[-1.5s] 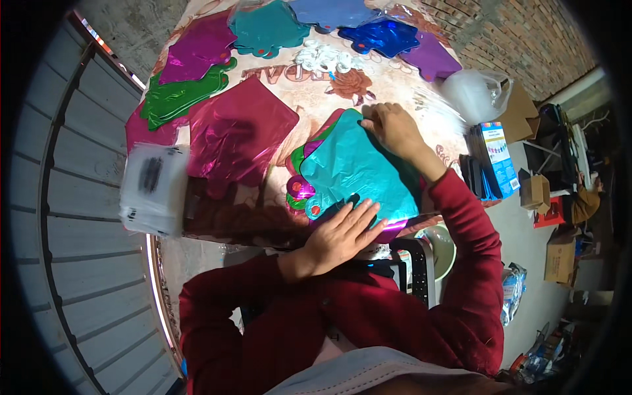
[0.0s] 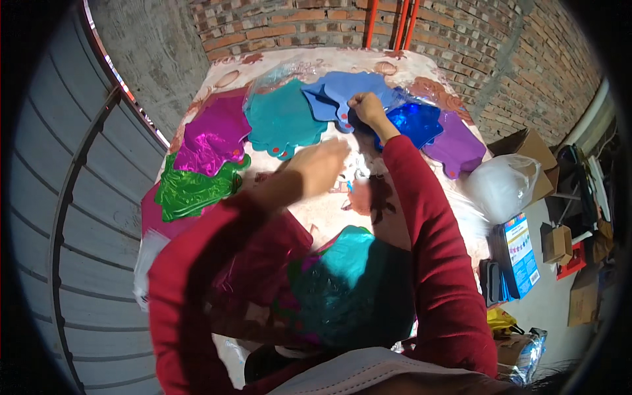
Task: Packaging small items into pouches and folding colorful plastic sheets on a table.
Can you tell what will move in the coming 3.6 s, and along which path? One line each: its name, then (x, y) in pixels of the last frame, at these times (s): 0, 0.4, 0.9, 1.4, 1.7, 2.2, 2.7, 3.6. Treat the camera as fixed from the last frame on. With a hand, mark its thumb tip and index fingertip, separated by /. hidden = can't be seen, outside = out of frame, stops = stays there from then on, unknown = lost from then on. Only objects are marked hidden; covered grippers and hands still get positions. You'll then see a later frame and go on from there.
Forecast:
light blue foil balloon: (344, 96) (357, 85) (384, 288) (380, 282) (380, 282) (380, 282) (380, 282) hidden
shiny dark blue foil balloon: (413, 123) (413, 123) (413, 123) (402, 125) (416, 124) (400, 276) (388, 288) (388, 288)
purple foil balloon: (455, 143) (455, 143) (455, 143) (455, 143) (455, 143) (455, 143) (464, 139) (536, 97)
left hand: (339, 164)/(346, 149) (351, 129)/(349, 121) (353, 134)/(347, 114) (358, 129)/(353, 111) (391, 151)/(393, 141) (394, 150)/(396, 137) unknown
right hand: (347, 101)/(348, 103) (380, 79)/(380, 82) (384, 235)/(379, 237) (389, 123)/(393, 123) (406, 110)/(406, 113) (387, 314)/(391, 308) (442, 147)/(451, 143) (556, 100)/(545, 99)

